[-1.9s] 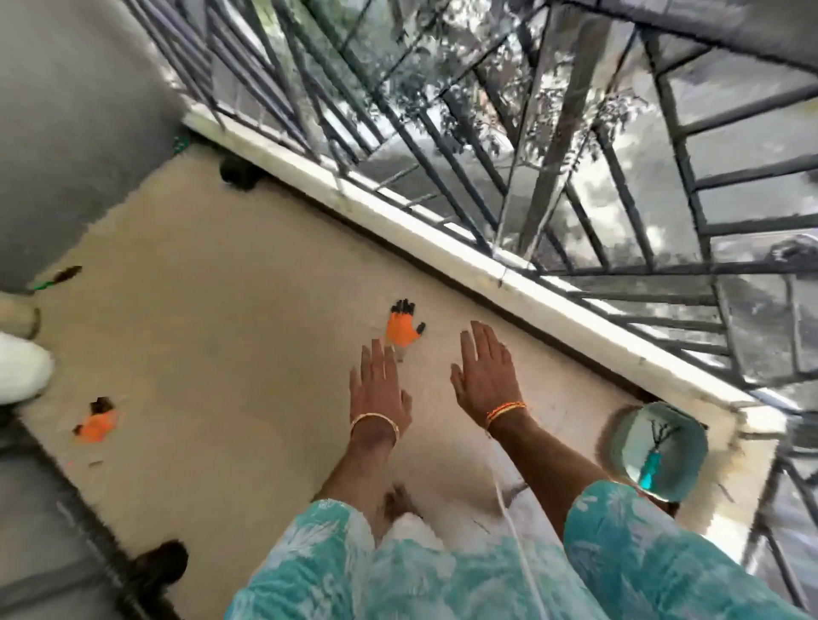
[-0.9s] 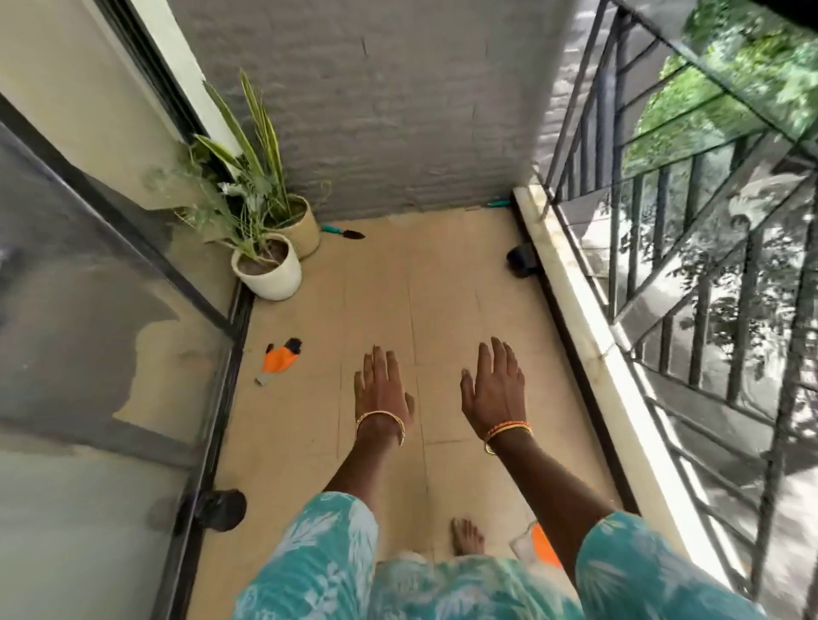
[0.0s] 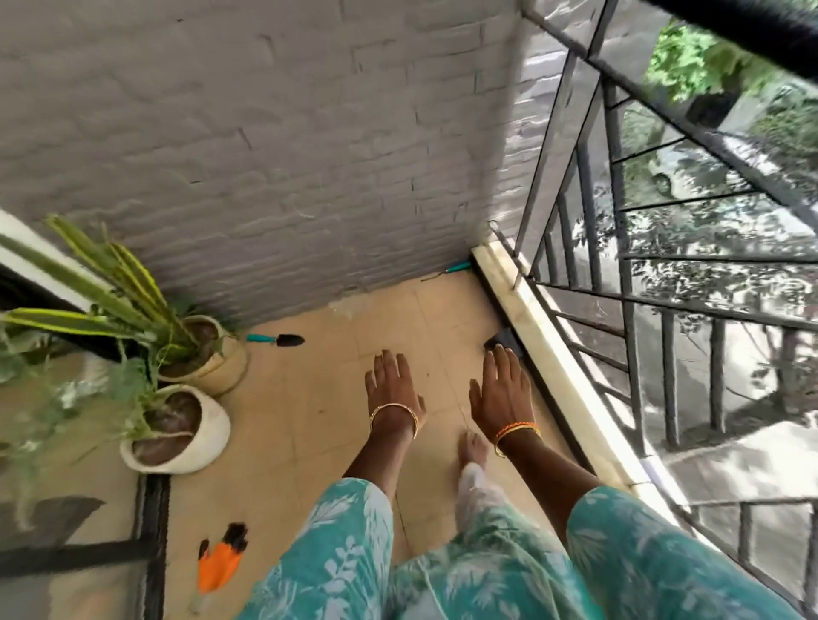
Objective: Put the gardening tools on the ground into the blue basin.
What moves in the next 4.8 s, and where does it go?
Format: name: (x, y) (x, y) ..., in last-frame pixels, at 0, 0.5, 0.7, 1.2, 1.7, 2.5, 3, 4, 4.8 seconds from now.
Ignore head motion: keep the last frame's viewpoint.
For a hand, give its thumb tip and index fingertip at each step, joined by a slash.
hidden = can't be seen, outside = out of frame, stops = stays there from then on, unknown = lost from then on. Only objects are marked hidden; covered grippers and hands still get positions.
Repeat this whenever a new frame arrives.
teal-handled hand weeder: (447, 270) (447, 270) (447, 270) (447, 270) (447, 272) (463, 274) (467, 306) outside outside
left hand: (416, 383)/(397, 343) (422, 275)/(407, 255) (418, 265)/(407, 254) (428, 291)/(425, 290) (420, 286)/(417, 281) (433, 260)/(432, 256) (449, 271)/(449, 265) outside outside
right hand: (474, 382)/(490, 355) (477, 264)/(483, 247) (471, 251)/(475, 238) (464, 276)/(463, 270) (459, 268)/(458, 265) (476, 283)/(476, 277) (475, 333)/(482, 326) outside outside

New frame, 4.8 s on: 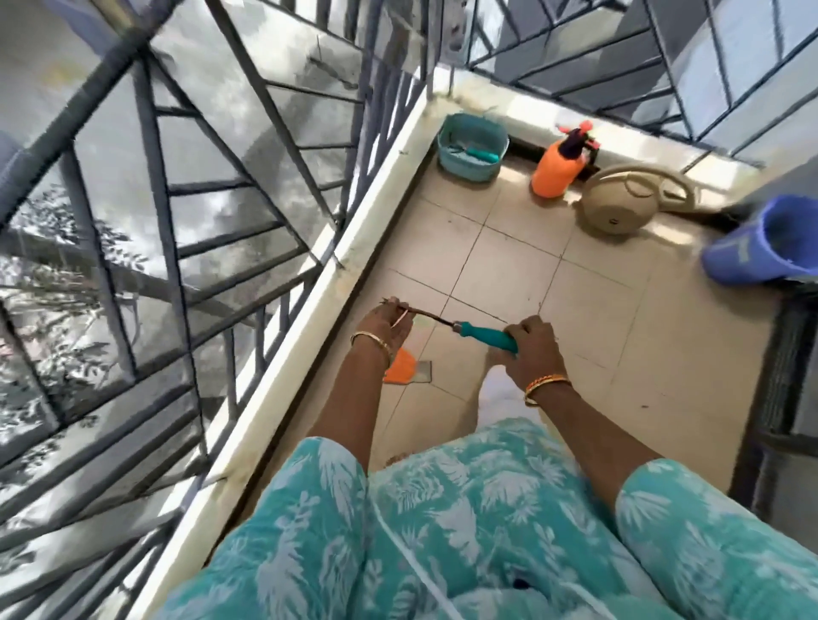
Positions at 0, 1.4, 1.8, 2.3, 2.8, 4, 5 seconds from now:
teal-handled hand weeder: (458, 327) (477, 131) (477, 143) (473, 140) (480, 139) (474, 150) (474, 150)
left hand: (400, 297)/(404, 299) (456, 152)/(458, 149) (461, 166)/(461, 166) (461, 169)/(458, 169) (459, 166)/(457, 167) (461, 154)/(456, 154) (508, 251)/(469, 256)
right hand: (511, 348)/(513, 330) (497, 132)/(498, 136) (489, 142)/(490, 147) (489, 145)/(490, 149) (489, 146)/(492, 148) (491, 142)/(492, 139) (477, 208)/(459, 201)

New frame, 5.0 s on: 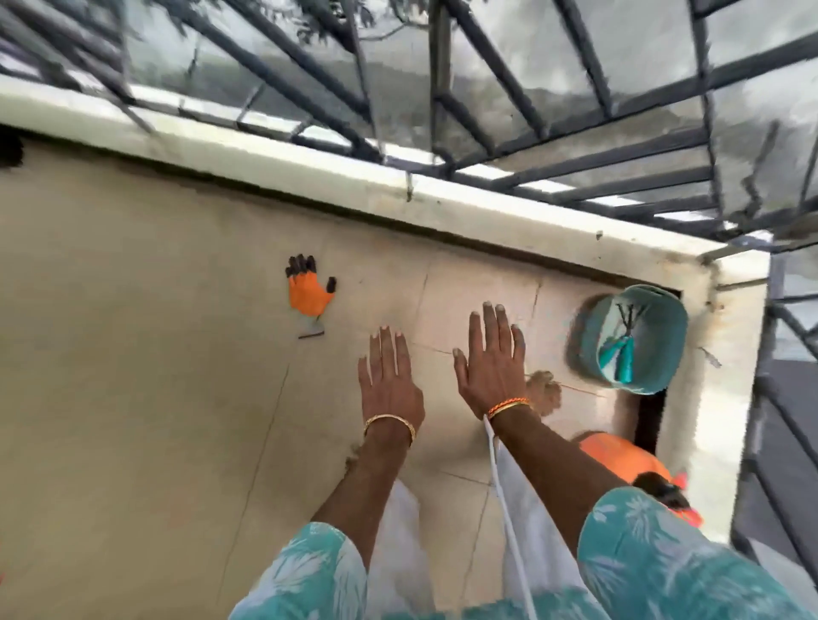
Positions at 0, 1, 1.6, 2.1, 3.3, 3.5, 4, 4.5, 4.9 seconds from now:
left hand: (400, 416)/(385, 357) outside outside outside outside outside outside outside outside
right hand: (451, 355)/(467, 324) outside outside outside outside outside outside outside outside

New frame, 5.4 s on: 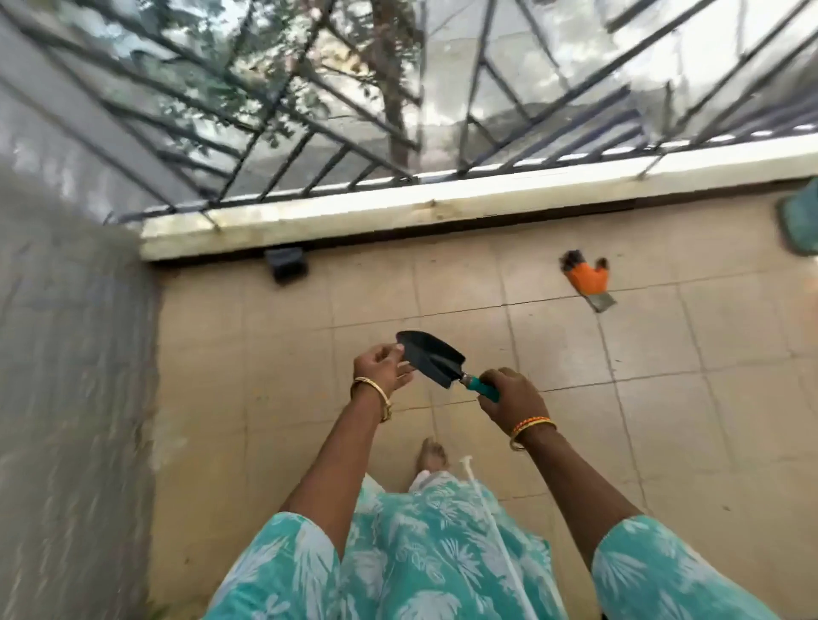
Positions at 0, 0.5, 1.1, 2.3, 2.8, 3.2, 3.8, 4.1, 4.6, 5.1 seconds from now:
teal-handled trowel with black blade: (454, 373) (633, 249) outside outside outside outside stops
left hand: (406, 347)/(407, 349) (599, 196)/(590, 202) outside outside outside outside/(817, 223) outside outside (803, 255)/(772, 245) (704, 309)/(695, 315)
right hand: (485, 394)/(487, 378) (663, 289)/(671, 269) outside outside outside outside outside outside outside (742, 256)/(740, 259)

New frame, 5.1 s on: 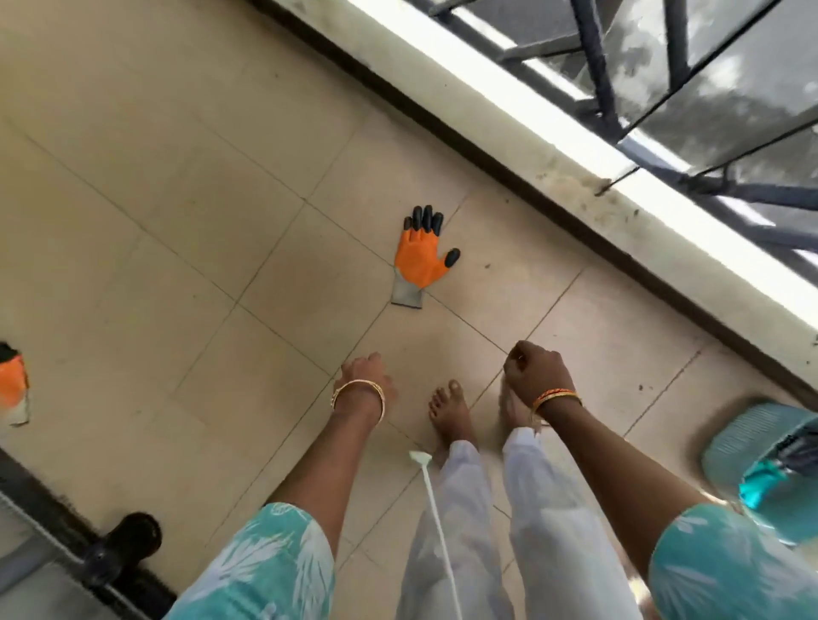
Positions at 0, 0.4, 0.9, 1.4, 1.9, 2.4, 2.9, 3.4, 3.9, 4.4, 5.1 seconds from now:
orange glove with black fingertips: (419, 257) (419, 257) (417, 253) (420, 280) (477, 322) (697, 454) outside outside (790, 471) (807, 482) (807, 482)
left hand: (382, 372)/(376, 372) (383, 326)/(369, 314) (406, 258)/(391, 251) (409, 283)/(413, 286) (470, 299)/(472, 295) (716, 417)/(691, 400) outside outside (782, 440)/(783, 425) (772, 476)/(802, 452) outside
right hand: (511, 364)/(510, 366) (435, 305)/(439, 310) (414, 288)/(417, 289) (440, 285)/(444, 282) (511, 356)/(508, 351) (693, 505)/(703, 492) (814, 607)/outside outside (775, 505)/(766, 504) (766, 513)/(763, 500) outside

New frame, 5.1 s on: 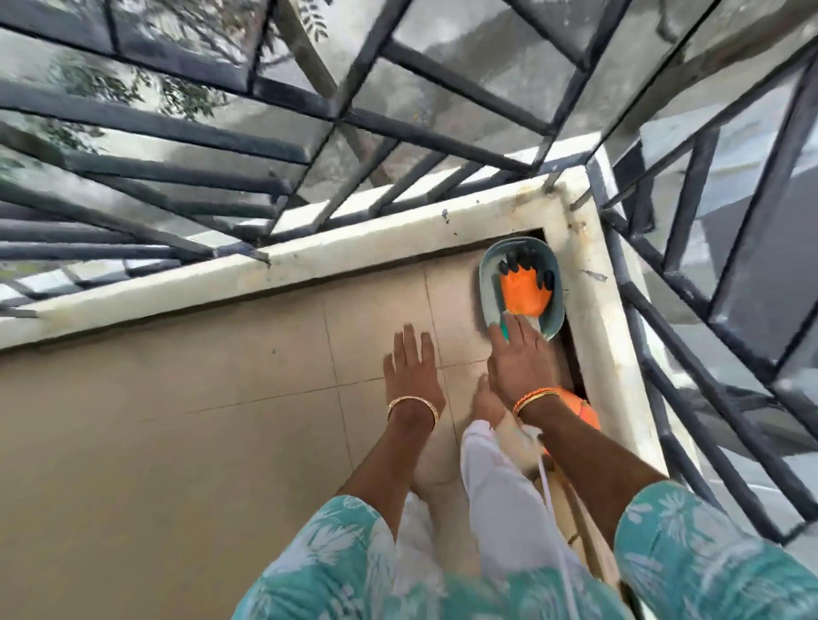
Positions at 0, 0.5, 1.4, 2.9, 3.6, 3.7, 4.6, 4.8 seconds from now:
left hand: (420, 377)/(413, 328) (201, 603)/(137, 554) outside outside outside outside outside outside
right hand: (499, 375)/(495, 340) (285, 520)/(263, 492) outside outside outside outside outside outside

